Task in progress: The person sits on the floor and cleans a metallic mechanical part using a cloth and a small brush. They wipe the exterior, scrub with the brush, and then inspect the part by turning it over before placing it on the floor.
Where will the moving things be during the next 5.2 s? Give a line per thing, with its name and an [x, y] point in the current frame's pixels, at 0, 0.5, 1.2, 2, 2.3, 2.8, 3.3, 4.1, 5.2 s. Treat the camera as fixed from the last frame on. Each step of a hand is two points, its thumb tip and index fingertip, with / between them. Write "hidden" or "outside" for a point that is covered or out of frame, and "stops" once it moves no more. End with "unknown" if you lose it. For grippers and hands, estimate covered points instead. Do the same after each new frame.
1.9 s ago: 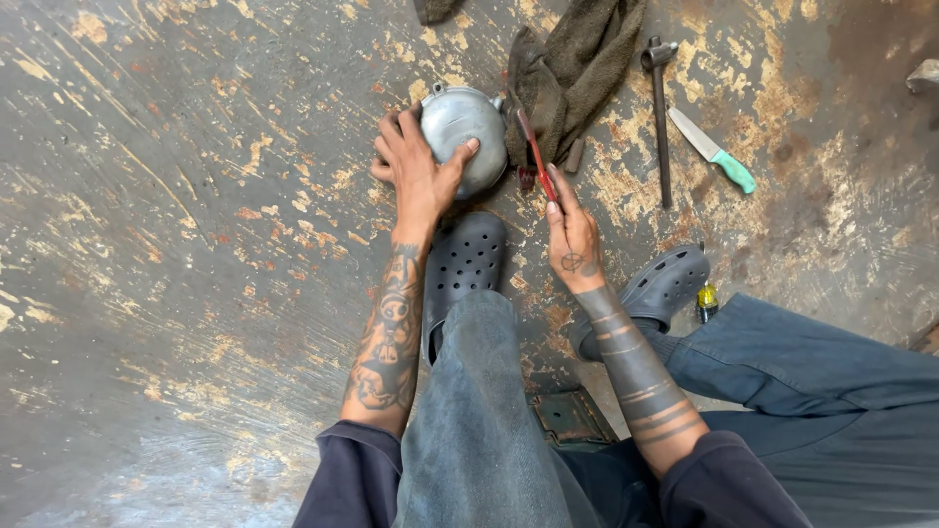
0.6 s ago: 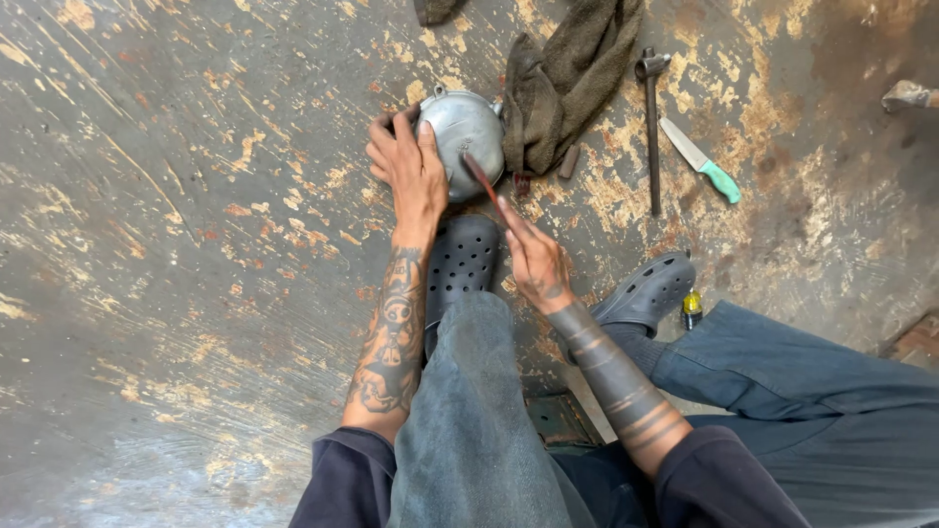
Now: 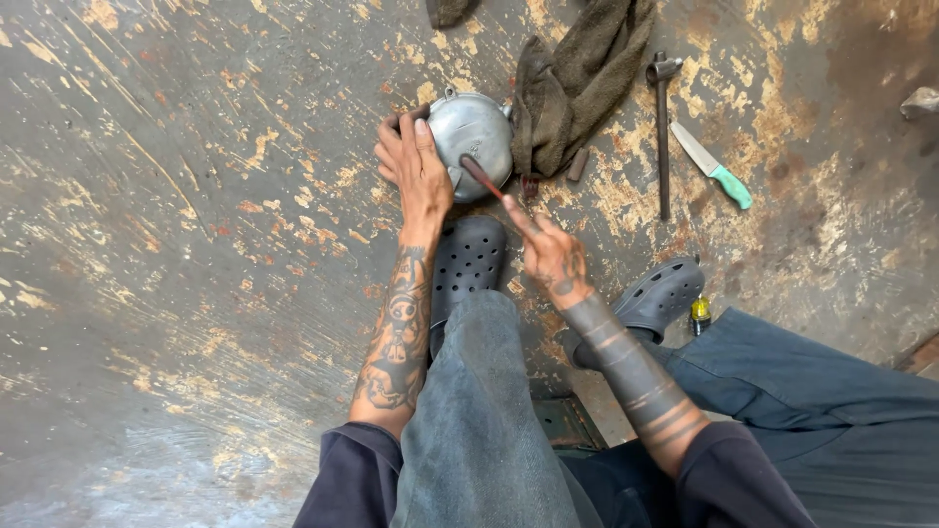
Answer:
small red-handled brush: [494, 191] [558, 200] [584, 202] [564, 202] [560, 211] [621, 185] stops
olive-brown cloth: [577, 84] [577, 84] [577, 84] [570, 112] [599, 102] [637, 103] [573, 113] [555, 90] [556, 96]
left hand: [417, 120]/[428, 109] [431, 154]/[401, 128] [478, 190]/[475, 170] [513, 189]/[521, 159] [525, 168]/[534, 153] [534, 220]/[545, 200] [496, 216]/[499, 203] [481, 190]/[432, 136] [475, 194]/[432, 136]
right hand: [530, 222]/[512, 195] [574, 222]/[571, 190] [590, 226]/[591, 206] [567, 212]/[578, 194] [559, 221]/[568, 195] [574, 216]/[550, 162] [555, 234]/[553, 215] [500, 161]/[503, 95] [482, 155]/[498, 102]

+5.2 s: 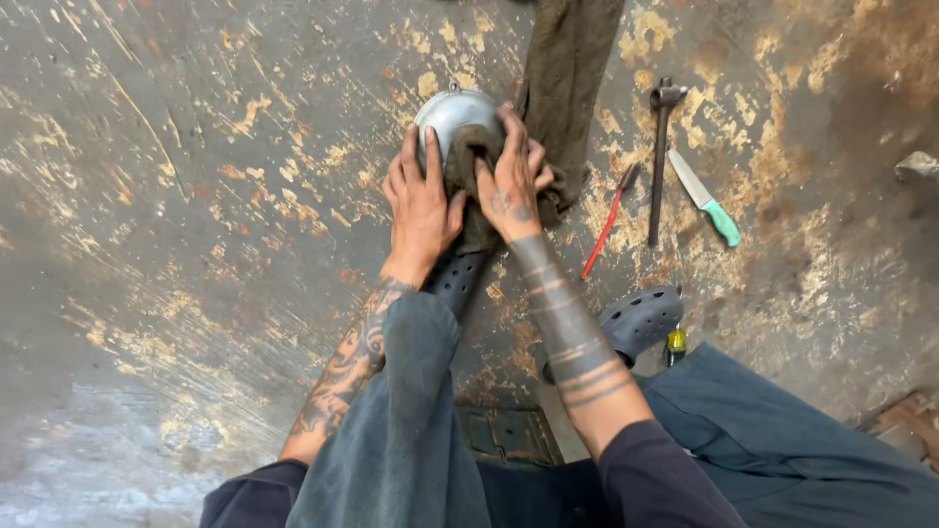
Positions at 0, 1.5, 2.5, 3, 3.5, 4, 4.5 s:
olive-brown cloth: [558, 110] [550, 125] [540, 141] stops
left hand: [466, 197]/[429, 133] [471, 168]/[467, 126] [449, 139]/[417, 105] [429, 107]/[375, 54] [452, 173]/[426, 130] [456, 184]/[419, 122] [410, 165]/[431, 110]
right hand: [478, 159]/[500, 109] [546, 175]/[550, 152] [628, 194]/[654, 184] [482, 187]/[498, 143] [468, 162]/[480, 113] [526, 134]/[547, 102] [627, 238]/[644, 230]

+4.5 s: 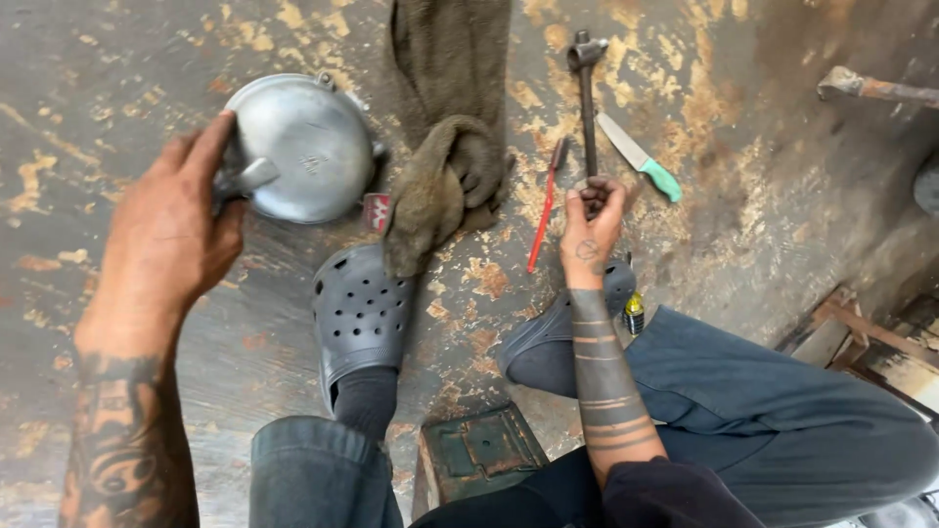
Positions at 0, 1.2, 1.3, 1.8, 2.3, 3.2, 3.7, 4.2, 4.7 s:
round silver metal cover with spring lever: [299, 148] [248, 149] [248, 149] [228, 160] [224, 160] [223, 146] [226, 144] [242, 149] [230, 162]
small red-handled brush: [547, 207] [530, 153] [444, 169] [305, 180] [309, 178] [346, 165] [454, 151] [489, 106] [489, 106]
olive-brown cloth: [448, 125] [448, 125] [448, 125] [448, 125] [448, 125] [448, 125] [448, 125] [448, 125] [404, 80]
left hand: [231, 206]/[224, 114] [294, 179]/[149, 134] [300, 181]/[170, 119] [285, 190]/[171, 112] [285, 186]/[165, 109] [286, 179]/[263, 126] [294, 175]/[225, 115] [312, 186]/[212, 115] [311, 195]/[215, 121]
right hand: [569, 195]/[589, 181] [530, 169]/[530, 151] [453, 196]/[449, 154] [340, 212]/[295, 173] [354, 216]/[300, 179] [378, 213]/[346, 168] [457, 178]/[475, 125] [434, 147]/[447, 105] [379, 175]/[340, 149]

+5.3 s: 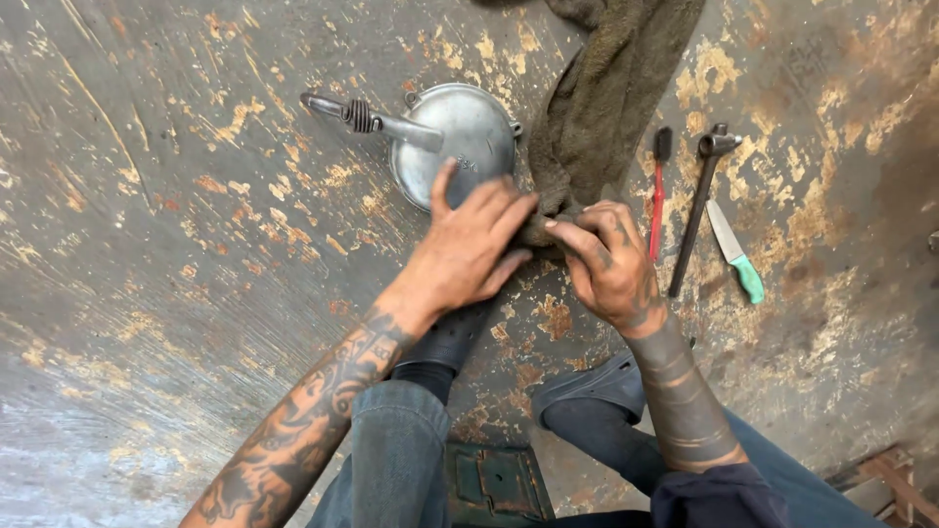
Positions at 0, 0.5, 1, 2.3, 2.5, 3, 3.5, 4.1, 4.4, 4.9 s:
round silver metal cover with spring lever: [453, 148] [453, 148] [464, 147] [459, 119] [459, 115] [461, 105] [476, 109] [478, 139] [478, 139] [468, 155]
olive-brown cloth: [594, 125] [585, 140] [604, 129] [608, 116] [611, 93] [609, 103] [606, 114] [623, 141] [627, 131] [613, 124]
left hand: [526, 254]/[533, 194] [536, 307]/[558, 278] [462, 197]/[494, 154] [482, 185]/[451, 64] [469, 171]/[444, 56] [451, 145]/[448, 49] [490, 178]/[454, 51] [500, 236]/[512, 195] [477, 249]/[504, 197] [481, 207]/[459, 104]
right hand: [561, 242]/[548, 219] [551, 232]/[564, 188] [498, 167]/[518, 132] [519, 118]/[522, 106] [535, 149]/[517, 96] [531, 142]/[523, 86] [525, 203]/[543, 165] [522, 164]/[539, 132] [522, 173]/[530, 120] [525, 172]/[524, 131]

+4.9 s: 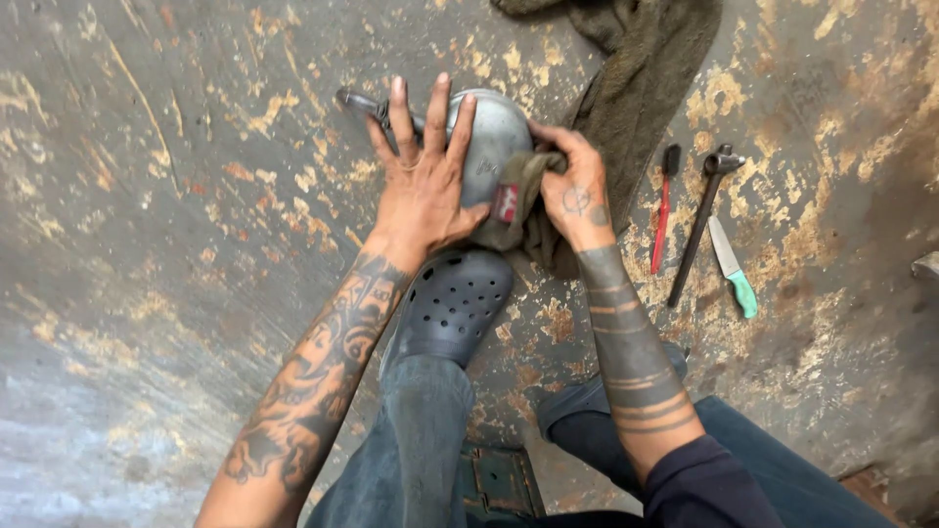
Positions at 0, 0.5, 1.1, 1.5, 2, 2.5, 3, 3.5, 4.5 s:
round silver metal cover with spring lever: [477, 148] [478, 150] [476, 147] [475, 143] [467, 144] [472, 132] [428, 127] [719, 95] hidden
olive-brown cloth: [619, 117] [609, 147] [602, 140] [596, 137] [589, 139] [623, 127] [617, 118] hidden hidden
left hand: [489, 202]/[468, 98] [479, 205]/[479, 102] [474, 196]/[472, 92] [473, 193]/[468, 91] [469, 195]/[461, 92] [473, 192]/[458, 80] [441, 155]/[409, 73] [673, 173]/[655, 68] unknown
right hand: [532, 166]/[531, 124] [532, 158]/[531, 141] [511, 159]/[527, 136] [519, 167]/[524, 133] [506, 154]/[522, 133] [519, 233]/[533, 174] [528, 239]/[539, 195] [675, 232]/[721, 169] unknown

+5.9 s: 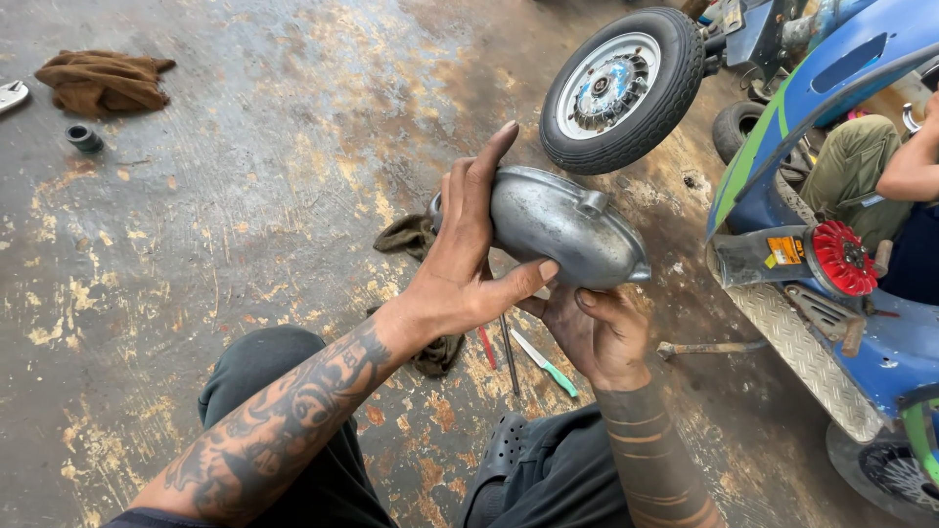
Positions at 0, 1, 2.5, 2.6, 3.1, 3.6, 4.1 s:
round silver metal cover with spring lever: [560, 227] [564, 230] [578, 230] stops
left hand: [550, 270]/[514, 131] [556, 271]/[523, 135] [555, 263]/[530, 149] stops
right hand: [579, 302]/[576, 236] [579, 305]/[580, 244] [594, 304]/[592, 233] stops

